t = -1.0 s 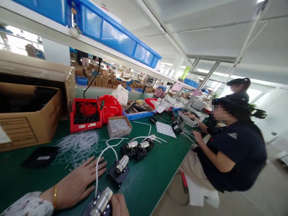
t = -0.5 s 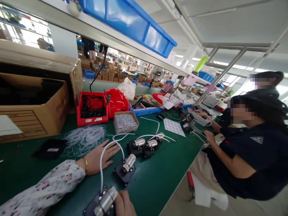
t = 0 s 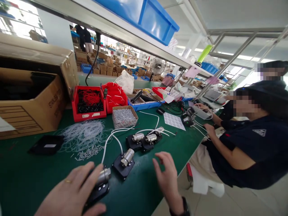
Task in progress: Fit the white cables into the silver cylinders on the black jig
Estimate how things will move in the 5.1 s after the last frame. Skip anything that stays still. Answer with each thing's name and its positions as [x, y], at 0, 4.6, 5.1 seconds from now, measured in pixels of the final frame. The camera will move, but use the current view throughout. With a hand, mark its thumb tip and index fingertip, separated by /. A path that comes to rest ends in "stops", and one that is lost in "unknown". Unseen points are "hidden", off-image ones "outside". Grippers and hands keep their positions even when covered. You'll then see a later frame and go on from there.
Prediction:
black electric screwdriver: hidden [190, 145] [180, 142]
left hand: [96, 197]/[99, 167] [150, 144]/[152, 139] [150, 146]/[153, 148]
right hand: [156, 161]/[155, 157] [191, 146]/[182, 138] [174, 147]/[173, 138]

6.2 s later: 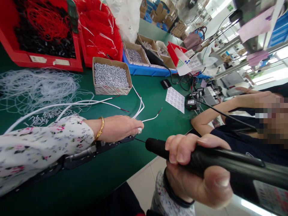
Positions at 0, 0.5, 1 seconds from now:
black electric screwdriver: [216, 165] [211, 159] [220, 158]
right hand: [224, 170]/[208, 145] [223, 172]/[207, 143] [213, 167]/[198, 144]

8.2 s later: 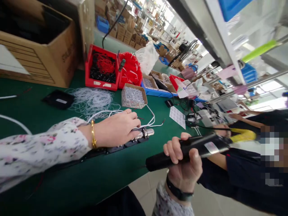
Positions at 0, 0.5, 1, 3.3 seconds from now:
black electric screwdriver: [189, 150] [160, 161] [157, 152] [114, 148]
left hand: [140, 138]/[142, 135] [125, 138]/[131, 136] [123, 140]/[129, 136] [121, 143]/[124, 140]
right hand: [193, 151]/[183, 141] [170, 172]/[169, 155] [161, 160]/[161, 143] [119, 156]/[118, 148]

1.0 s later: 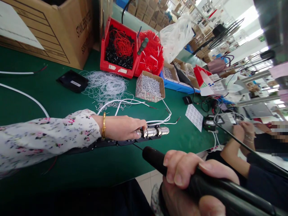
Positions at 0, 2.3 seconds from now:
black electric screwdriver: [205, 185] [139, 163]
left hand: [138, 136]/[144, 133] [135, 139]/[138, 135]
right hand: [217, 205]/[211, 171] [151, 186]/[147, 168]

